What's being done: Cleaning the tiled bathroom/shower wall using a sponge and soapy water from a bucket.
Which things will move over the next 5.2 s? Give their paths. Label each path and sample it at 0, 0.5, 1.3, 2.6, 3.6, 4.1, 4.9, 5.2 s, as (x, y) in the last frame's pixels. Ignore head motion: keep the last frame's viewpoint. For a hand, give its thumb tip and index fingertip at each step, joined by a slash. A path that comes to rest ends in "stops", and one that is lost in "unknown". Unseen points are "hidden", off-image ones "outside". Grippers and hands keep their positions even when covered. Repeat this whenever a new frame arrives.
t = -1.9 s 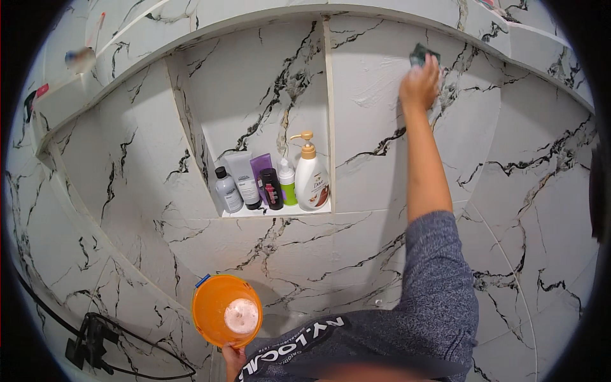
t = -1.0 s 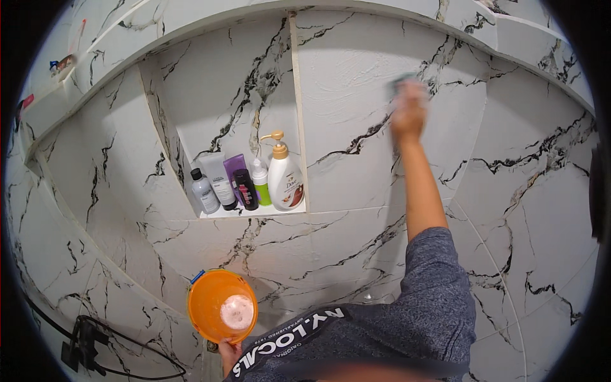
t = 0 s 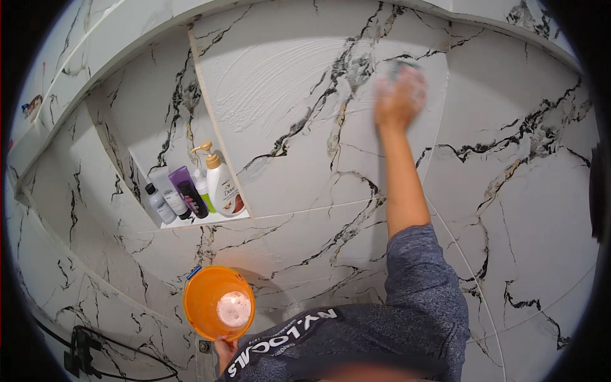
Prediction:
green scouring sponge: (405, 71) (436, 23) (343, 127) (259, 164) (346, 152) (392, 87) (302, 200) (374, 169)
right hand: (376, 92)/(398, 76) (416, 34)/(422, 24) (330, 151)/(336, 123) (270, 191)/(253, 167) (338, 175)/(342, 154) (370, 113)/(381, 89) (296, 217)/(294, 198) (342, 175)/(366, 164)

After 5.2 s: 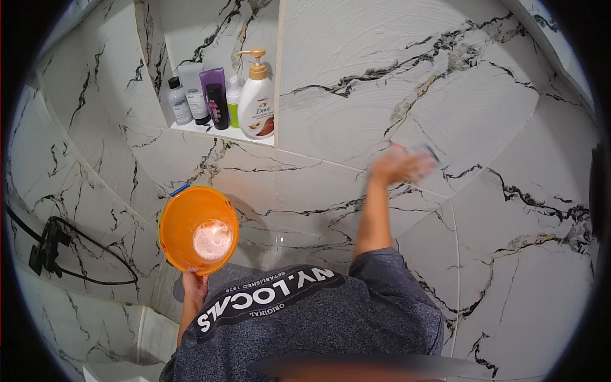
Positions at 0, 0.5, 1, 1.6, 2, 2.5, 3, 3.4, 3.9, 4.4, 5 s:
orange plastic bucket: (199, 231) (195, 232) (193, 225) (205, 221) (206, 224) (207, 231) (208, 245) (205, 252) (202, 248) (219, 242) (221, 236)
green scouring sponge: (421, 157) (348, 124) (426, 169) (365, 135) (339, 156) (349, 188) (310, 181) (304, 142) (421, 200) (422, 209) (338, 167)
left hand: (197, 267)/(195, 256) (192, 269)/(194, 260) (189, 262)/(192, 253) (194, 257)/(197, 248) (198, 260)/(200, 252) (204, 271)/(201, 259) (209, 285)/(206, 273) (207, 290)/(205, 278) (198, 287)/(198, 275) (206, 278)/(207, 268) (201, 270)/(205, 263)
right hand: (387, 146)/(416, 148) (317, 137)/(340, 120) (389, 153)/(422, 155) (367, 149)/(379, 128) (343, 168)/(356, 148) (337, 198)/(343, 179) (302, 198)/(303, 179) (290, 163)/(298, 141) (395, 195)/(413, 193) (404, 197)/(420, 198) (323, 177)/(330, 165)

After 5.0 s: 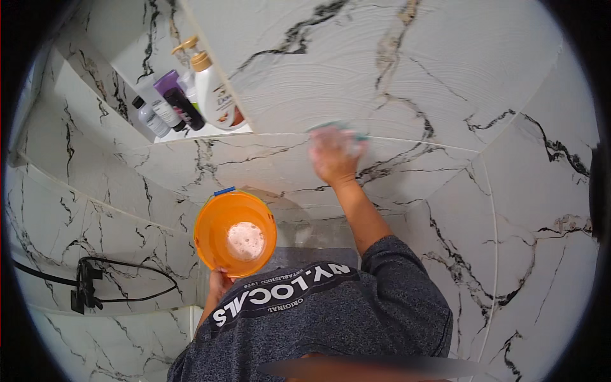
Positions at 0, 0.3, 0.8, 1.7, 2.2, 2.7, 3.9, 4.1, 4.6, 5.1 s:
orange plastic bucket: (235, 234) (223, 232) (274, 234) (316, 248) (309, 241) stops
green scouring sponge: (338, 136) (377, 117) (385, 139) (393, 165) (420, 161) (432, 169) (314, 167) (393, 179) (415, 176) (422, 178)
left hand: (224, 271)/(227, 262) (213, 263)/(218, 258) (245, 252)/(253, 242) (294, 251)/(299, 242) (289, 241)/(286, 235) (263, 202)/(253, 192) (270, 189)/(247, 175) stops
right hand: (324, 151)/(327, 136) (346, 123)/(356, 107) (279, 237)/(280, 234) (377, 167)/(398, 166) (402, 155)/(426, 158) (415, 161)/(430, 158) (311, 182)/(303, 175) (378, 180)/(388, 172) (399, 174)/(420, 171) (406, 175)/(424, 171)

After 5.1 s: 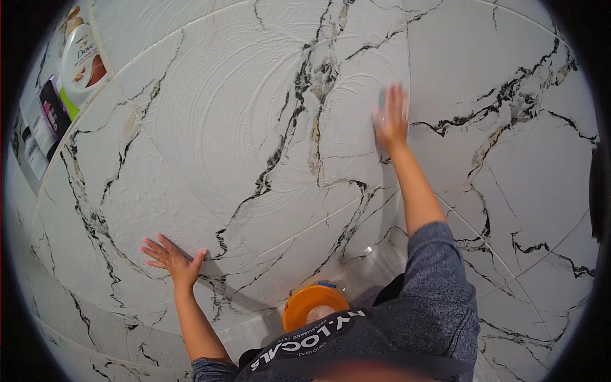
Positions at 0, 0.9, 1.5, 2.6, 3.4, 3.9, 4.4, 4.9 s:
green scouring sponge: (387, 99) (381, 169) (371, 188) (358, 187) (318, 239) (348, 235) (343, 234) (349, 271)
right hand: (368, 113)/(383, 88) (378, 157)/(393, 146) (357, 189)/(374, 176) (346, 195)/(359, 177) (297, 247)/(321, 231) (352, 233)/(360, 232) (342, 228)/(359, 228) (350, 263)/(349, 266)

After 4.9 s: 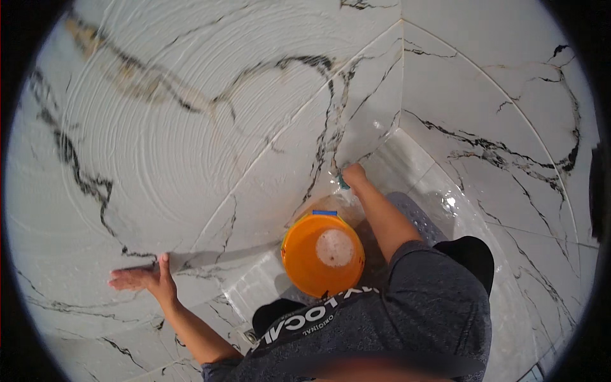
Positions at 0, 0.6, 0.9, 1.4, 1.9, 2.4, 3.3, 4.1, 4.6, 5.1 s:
orange plastic bucket: (323, 255) (324, 246) (377, 207) (411, 193) (426, 196) stops
green scouring sponge: (344, 180) hidden hidden hidden (403, 170) (396, 140) (319, 194) (335, 177) (354, 170) (355, 173)
right hand: (342, 170)/(343, 172) (345, 213)/(350, 208) (406, 176)/(412, 174) (450, 173)/(454, 170) (413, 176)/(412, 172) (391, 145)/(390, 137) (302, 190)/(318, 187) (325, 179)/(326, 175) (333, 170)/(343, 169) (332, 173)/(340, 175)

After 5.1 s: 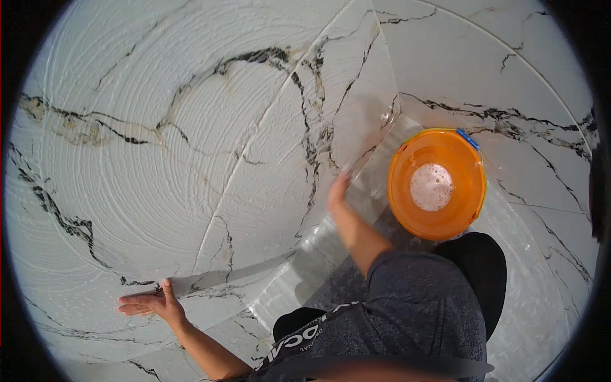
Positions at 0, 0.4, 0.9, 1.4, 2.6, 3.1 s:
green scouring sponge: (344, 173) (350, 123) (358, 130) (296, 85) (281, 182) (353, 168)
right hand: (319, 178)/(330, 178) (337, 123)/(346, 117) (354, 116)/(357, 112) (281, 115)/(300, 89) (288, 194)/(270, 199) (366, 186)/(356, 182)

